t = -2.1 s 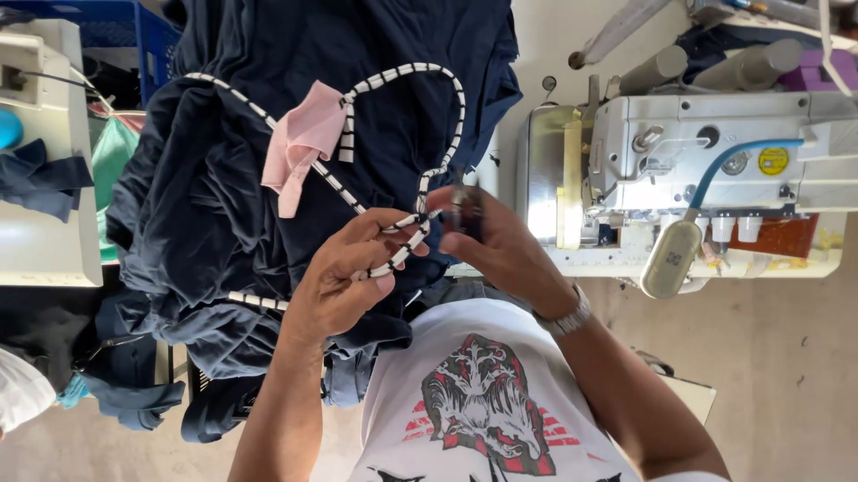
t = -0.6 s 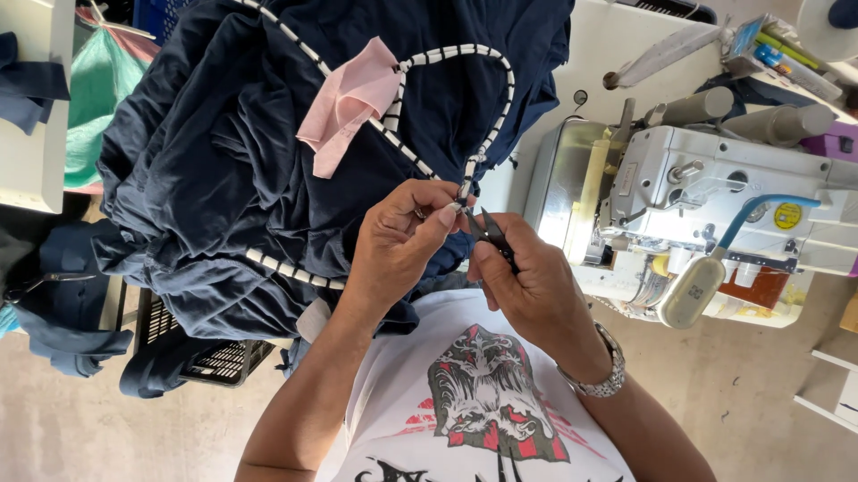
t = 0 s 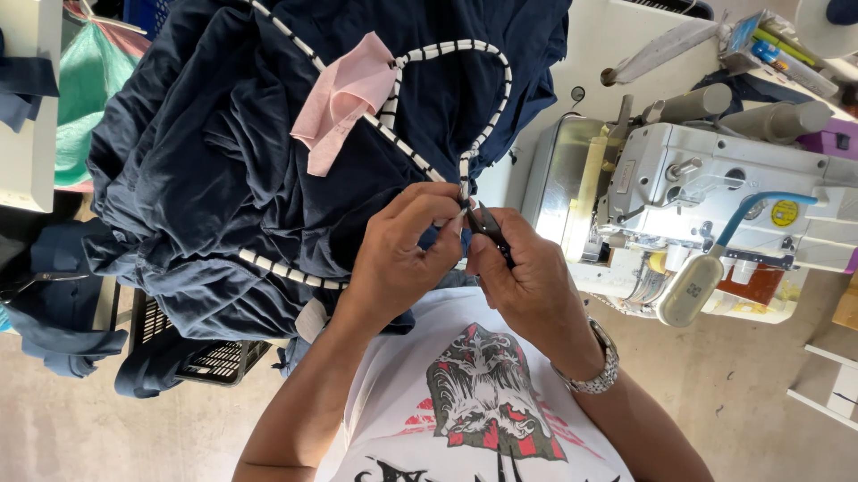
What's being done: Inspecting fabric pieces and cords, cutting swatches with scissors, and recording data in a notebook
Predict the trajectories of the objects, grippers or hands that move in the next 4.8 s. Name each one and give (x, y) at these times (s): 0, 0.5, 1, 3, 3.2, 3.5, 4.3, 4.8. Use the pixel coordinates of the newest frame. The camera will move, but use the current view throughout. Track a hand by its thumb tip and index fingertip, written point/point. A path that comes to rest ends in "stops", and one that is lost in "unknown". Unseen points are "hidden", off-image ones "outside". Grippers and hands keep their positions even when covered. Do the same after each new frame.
black-and-white striped cord: (465, 171) (474, 165) (482, 173) (394, 224) (394, 224) (394, 224) (372, 209) (318, 185)
scissors: (485, 228) (481, 211) (538, 238) (782, 336) (840, 289) outside (855, 237) (855, 237)
right hand: (484, 238)/(465, 235) (483, 222)/(488, 243) (510, 238)/(504, 239) (801, 329)/(795, 321) outside outside (523, 273)/(513, 258) (377, 239)/(375, 203)

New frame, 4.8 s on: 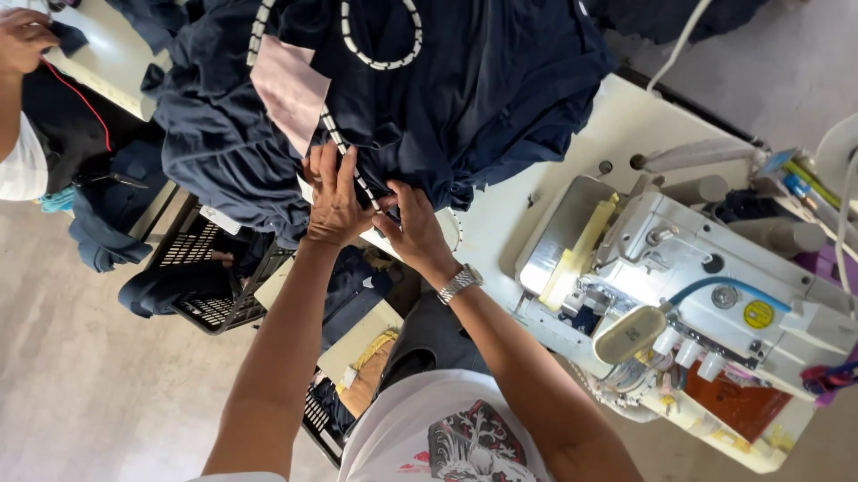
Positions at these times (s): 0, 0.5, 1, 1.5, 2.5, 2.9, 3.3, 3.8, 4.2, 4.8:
black-and-white striped cord: (346, 154) (312, 103) (298, 114) outside outside (365, 22) (372, 31) (394, 129) (405, 181) (418, 237)
pink fabric tag with writing: (290, 90) (290, 90) (290, 90) (289, 74) (342, 157) (490, 229) (490, 242) (479, 205) (472, 234) (481, 308)
left hand: (379, 193)/(352, 145) (364, 165)/(332, 110) (225, 133)/(215, 104) (341, 140)/(339, 138) (357, 104)/(352, 109) (472, 201)/(475, 207) (465, 208)/(469, 212) (484, 194)/(482, 198) (460, 197)/(469, 211) (467, 300)/(470, 300)
right hand: (375, 214)/(385, 184) (372, 174)/(365, 177) (360, 186)/(359, 183) (363, 200)/(381, 155) (420, 238)/(428, 211) (531, 271)/(522, 230) (511, 269)/(523, 244) (459, 230)/(466, 215) (469, 259)/(466, 261) (464, 330)/(476, 313)

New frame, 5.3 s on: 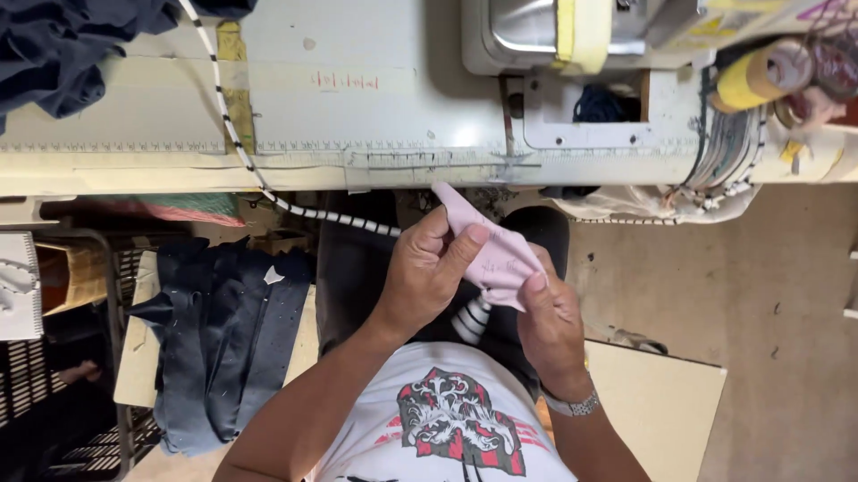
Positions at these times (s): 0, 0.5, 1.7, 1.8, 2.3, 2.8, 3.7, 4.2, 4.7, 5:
black-and-white striped cord: (308, 213) (344, 215) (548, 132) stops
pink fabric tag with writing: (493, 254) (523, 239) (451, 8) stops
left hand: (476, 227)/(473, 246) (483, 228)/(491, 214) (430, 196)/(415, 152) (485, 203)/(482, 175) (751, 200)/(815, 149) (766, 196)/(822, 144) (782, 198)/(817, 152) (803, 201)/(828, 169) stops
right hand: (535, 269)/(493, 266) (539, 275)/(562, 231) outside outside outside outside outside outside outside outside

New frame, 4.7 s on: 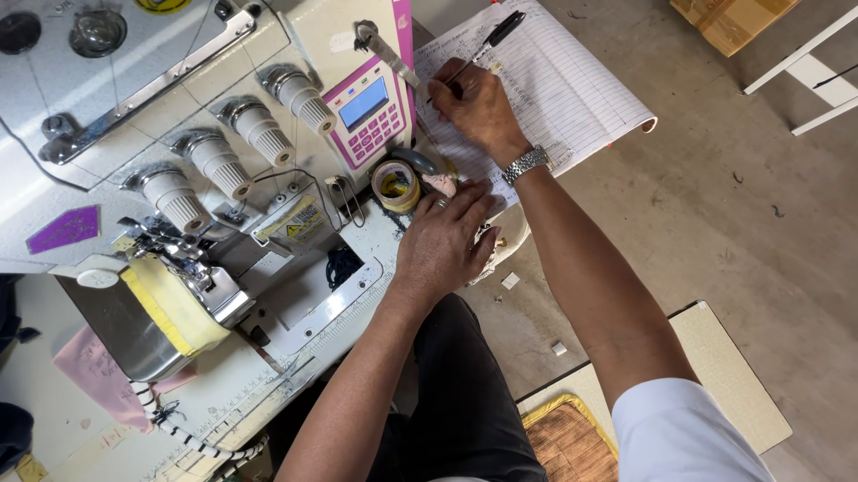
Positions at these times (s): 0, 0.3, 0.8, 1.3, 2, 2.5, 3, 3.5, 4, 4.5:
brown-covered notebook: (523, 100) (523, 100) (523, 100) (523, 100) (523, 100) (523, 100) (523, 100) (523, 100) (523, 100) (541, 77)
black pen: (480, 52) (473, 52) (464, 55) (469, 52) (482, 52) (480, 52) (479, 50) (585, 68) (557, 68) (557, 68)
right hand: (428, 85)/(430, 97) (428, 87)/(428, 95) (426, 90)/(426, 95) (432, 92)/(430, 99) (435, 84)/(440, 92) (439, 84)/(441, 90) (435, 81)/(437, 89) (587, 43)/(553, 29) (676, 27)/(663, 39) (700, 57)/(720, 38)

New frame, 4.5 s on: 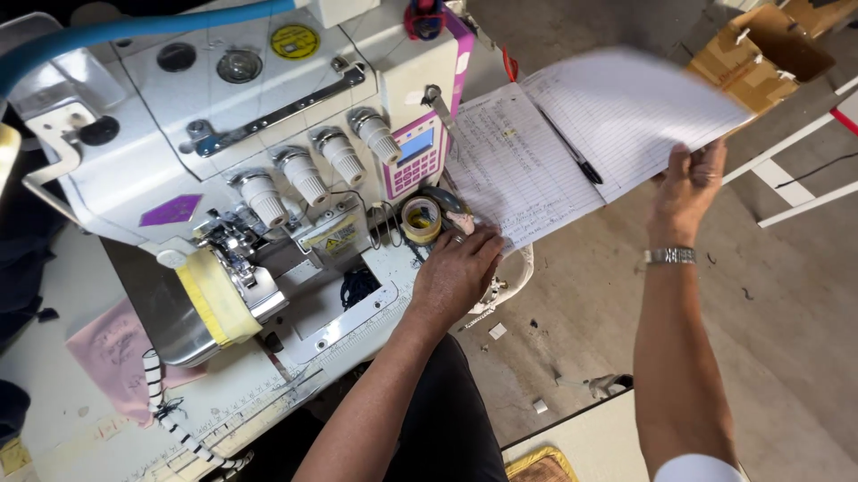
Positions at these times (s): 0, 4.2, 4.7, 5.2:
black-and-white striped cord: (174, 426) (626, 418) (559, 447) outside
pink fabric tag with writing: (113, 359) (522, 395) (447, 413) (436, 428)
left hand: (500, 258)/(503, 240) (423, 411)/(430, 419) (357, 410)/(357, 414) (357, 427)/(367, 430)

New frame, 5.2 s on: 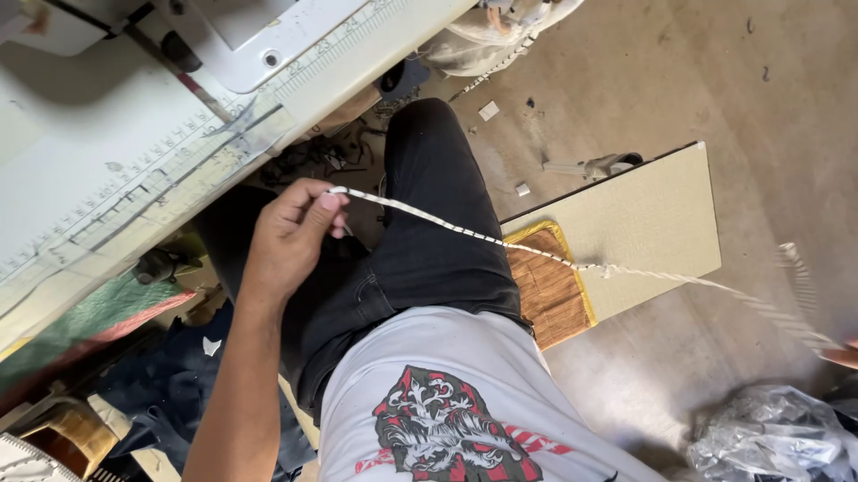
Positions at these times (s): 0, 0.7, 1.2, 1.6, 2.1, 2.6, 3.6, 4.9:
black-and-white striped cord: (536, 252) (445, 176) (508, 203) (451, 206) (490, 184) (458, 197) (470, 207) (657, 231)
pink fabric tag with writing: (435, 193) (427, 220) (499, 314) (438, 272) (475, 258) (463, 242) hidden (586, 169)
left hand: (332, 193)/(346, 197) (339, 105)/(375, 113) (447, 239)/(449, 244) (443, 155)/(452, 148) (455, 217)/(456, 206) (430, 201)/(435, 188) (405, 183)/(407, 207) (377, 232)/(370, 230)
right hand: (804, 281)/(808, 259) (490, 223)/(450, 204) (566, 189)/(556, 218) (442, 257)/(434, 265) (479, 192)/(464, 198) (451, 213)/(446, 213) (527, 220)/(524, 215) (509, 254)/(511, 233)

